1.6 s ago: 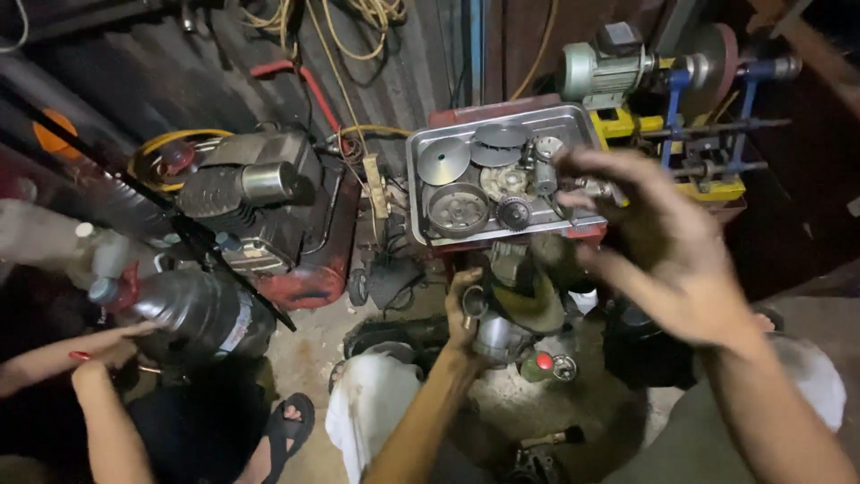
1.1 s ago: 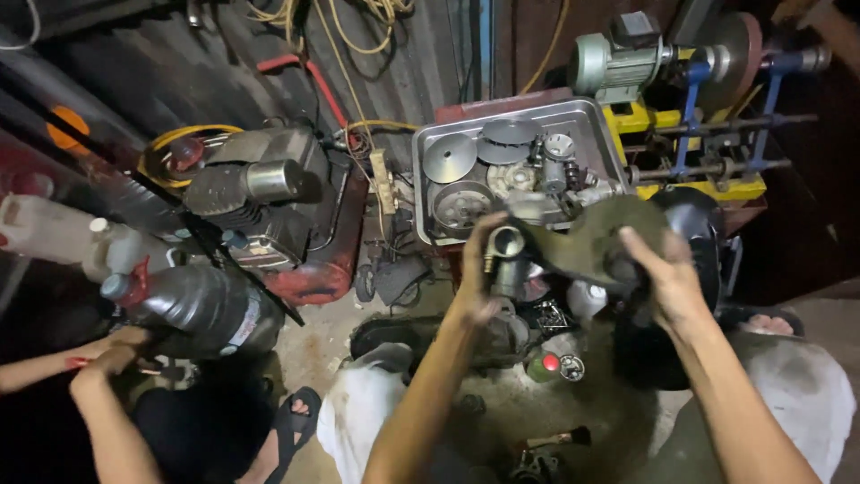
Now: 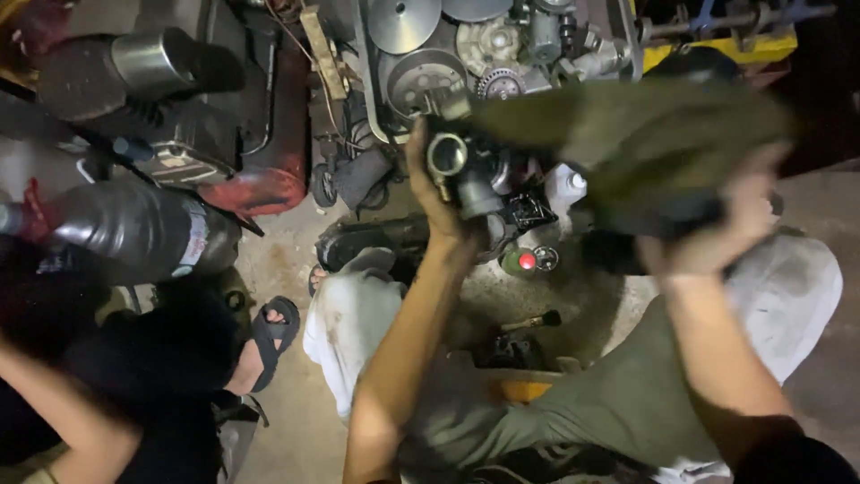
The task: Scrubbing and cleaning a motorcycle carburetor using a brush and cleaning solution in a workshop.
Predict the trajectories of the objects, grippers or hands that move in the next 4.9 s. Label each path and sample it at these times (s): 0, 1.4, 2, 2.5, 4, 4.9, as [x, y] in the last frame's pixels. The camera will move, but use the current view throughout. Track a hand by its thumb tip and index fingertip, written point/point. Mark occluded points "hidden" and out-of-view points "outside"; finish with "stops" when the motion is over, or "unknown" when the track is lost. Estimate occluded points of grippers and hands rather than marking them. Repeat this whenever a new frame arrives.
metal carburetor: [464, 155] [501, 157] [523, 174] [540, 192] [507, 193] [498, 186]
dark olive rag: [645, 148] [525, 232] [575, 200] [625, 185] [578, 204] [689, 191]
left hand: [416, 134]/[440, 118] [481, 150]/[491, 133] [536, 168]/[534, 146] [538, 176]/[551, 162] [467, 198]/[479, 181] [453, 163]/[496, 126]
right hand: [737, 177]/[723, 145] [529, 255]/[536, 250] [565, 230]/[552, 213] [627, 214]/[662, 198] [561, 248]/[556, 212] [668, 210]/[687, 207]

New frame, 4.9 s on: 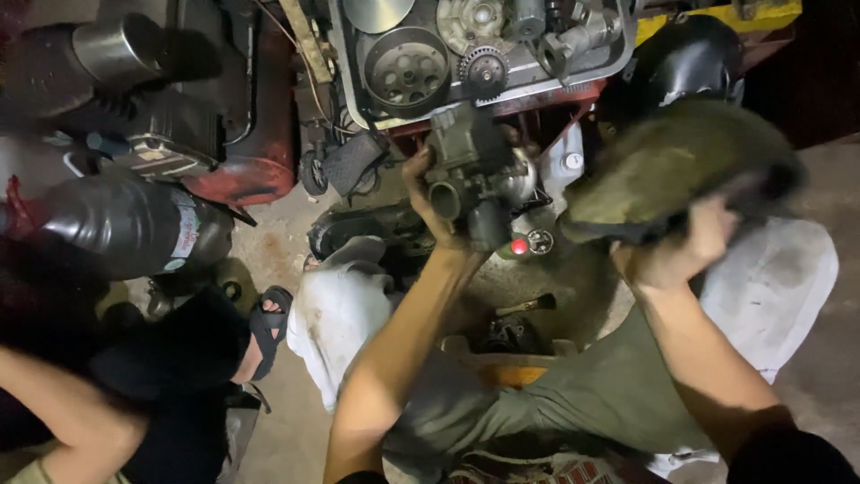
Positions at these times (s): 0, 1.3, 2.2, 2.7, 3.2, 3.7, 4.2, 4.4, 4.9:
metal carburetor: [473, 175] [458, 158] [512, 160] [490, 159] [491, 172] [500, 180] [493, 178] [480, 166] [481, 174]
dark olive rag: [679, 168] [503, 227] [588, 186] [577, 158] [557, 181] [565, 179] [550, 183] [530, 201] [557, 191]
left hand: [425, 154]/[468, 112] [428, 168]/[427, 153] [514, 174]/[498, 147] [491, 139]/[485, 139] [463, 139]/[494, 124] [463, 146]/[505, 144] [469, 140]/[495, 125] [458, 137]/[472, 115] [441, 130]/[461, 123]
right hand: [657, 190]/[677, 185] [508, 284]/[518, 265] [602, 160]/[577, 166] [565, 186]/[556, 207] [545, 247]/[560, 233] [542, 239]/[539, 212] [531, 231]/[536, 217] [517, 253]/[519, 222] [547, 236]/[561, 234]

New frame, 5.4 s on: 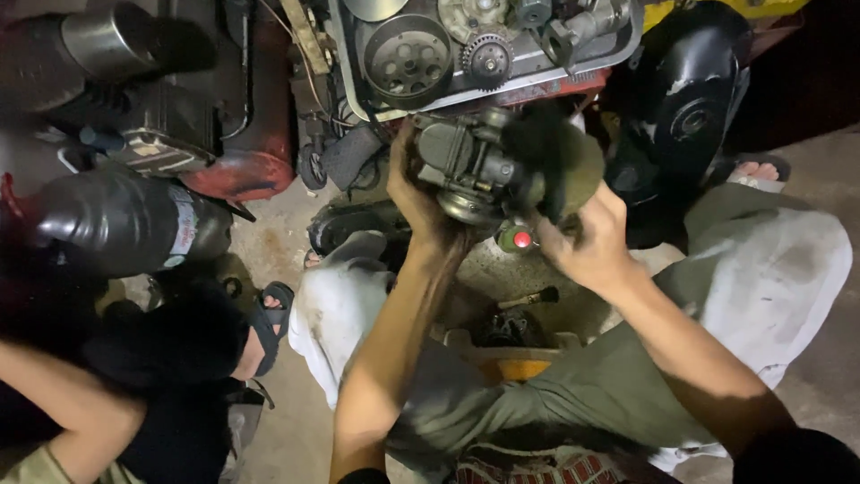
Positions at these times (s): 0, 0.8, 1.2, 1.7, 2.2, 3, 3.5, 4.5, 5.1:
metal carburetor: [470, 168] [494, 167] [485, 175] [424, 147] [453, 146] [486, 157] [501, 178] [502, 184] [510, 185]
dark olive rag: [558, 161] [629, 141] [602, 171] [512, 259] [492, 289] stops
clear plastic bottle with red cap: [515, 238] [515, 238] [515, 238] [515, 238] [515, 238] [574, 199] [542, 102] [529, 92] [528, 77]
left hand: [408, 121]/[439, 124] [433, 117]/[449, 130] [427, 123]/[442, 136] [355, 123]/[399, 105] [393, 119]/[433, 92] [424, 105]/[454, 104] [450, 137]/[476, 115] [452, 137]/[484, 119] [458, 140]/[488, 123]
right hand: [539, 208]/[545, 206] [623, 138]/[643, 151] [586, 202]/[620, 181] [528, 273]/[537, 285] [524, 254]/[509, 257] [606, 175]/[577, 184] [592, 53]/[575, 39] [543, 78]/outside [540, 56]/outside

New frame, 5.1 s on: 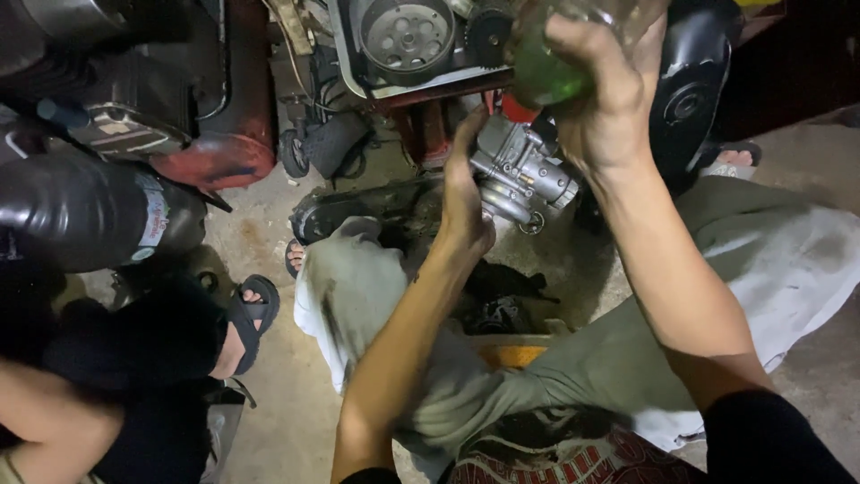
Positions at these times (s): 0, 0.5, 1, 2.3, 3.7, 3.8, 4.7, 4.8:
metal carburetor: [521, 172] [523, 166] [500, 157] [493, 162] [470, 178] [466, 178] hidden hidden
dark olive rag: [500, 282] [500, 282] [500, 282] [500, 282] [479, 249] [479, 249] [485, 245] [483, 254]
clear plastic bottle with red cap: [564, 51] [580, 45] [643, 143] [483, 224] stops
left hand: [471, 124]/[496, 109] [469, 124]/[499, 111] [435, 122]/[460, 98] [438, 127]/[463, 107] [396, 144]/[438, 151] [391, 147]/[434, 151] [259, 242]/[300, 239] [243, 254]/[284, 251]
right hand: [569, 32]/outside [596, 18]/outside [674, 140]/[626, 116] [520, 241]/[510, 233] [481, 282]/[486, 270] [486, 275]/[497, 261] [511, 247]/[514, 255] [501, 265]/[504, 268]

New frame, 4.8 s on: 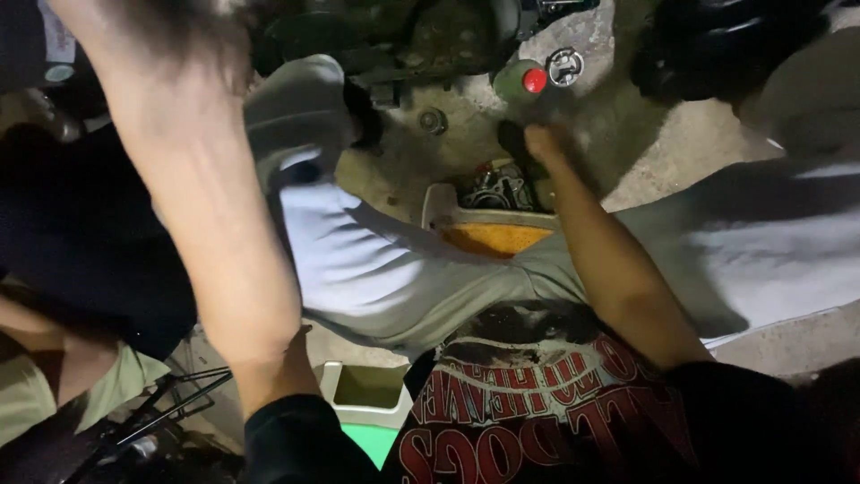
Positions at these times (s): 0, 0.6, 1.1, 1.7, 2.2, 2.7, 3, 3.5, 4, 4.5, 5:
metal carburetor: hidden [419, 31] [531, 26] outside outside outside outside outside outside outside outside
dark olive rag: [515, 138] [453, 226] stops
paintbrush with red-tipped wooden handle: [564, 143] [564, 143] hidden hidden [597, 168] hidden hidden outside outside outside outside
left hand: [160, 123]/[223, 119] outside outside outside outside outside outside outside outside outside outside
right hand: [532, 134]/[534, 139] [536, 178]/[545, 186] [538, 140]/[547, 143] [535, 159]/[549, 160] [634, 194]/[628, 172] outside outside outside outside outside outside

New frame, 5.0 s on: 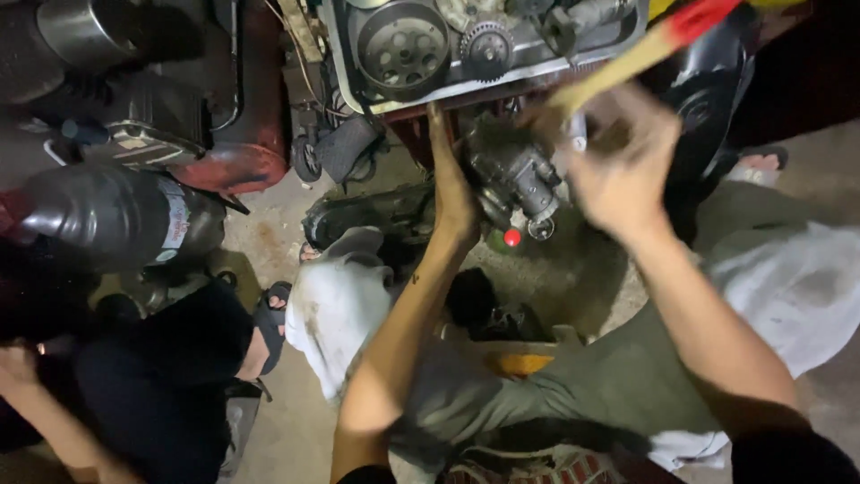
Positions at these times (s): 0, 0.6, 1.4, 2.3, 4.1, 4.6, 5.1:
metal carburetor: [511, 175] [506, 169] [517, 179] [515, 190] [479, 154] [468, 148] [465, 137]
paintbrush with red-tipped wooden handle: [611, 74] [662, 65] [654, 82] [631, 116] [653, 155] [643, 157] [616, 114]
left hand: [439, 125]/[435, 92] [430, 129]/[428, 98] [436, 123]/[453, 94] [451, 134]/[451, 102] [392, 118]/[442, 96] [386, 113]/[429, 99] [390, 104]/[438, 86]
right hand: [545, 117]/[561, 87] [574, 114]/[592, 84] [565, 135]/[580, 104] [559, 142]/[570, 120] [611, 161]/[600, 153] [573, 162]/[574, 145] [567, 163]/[562, 146]

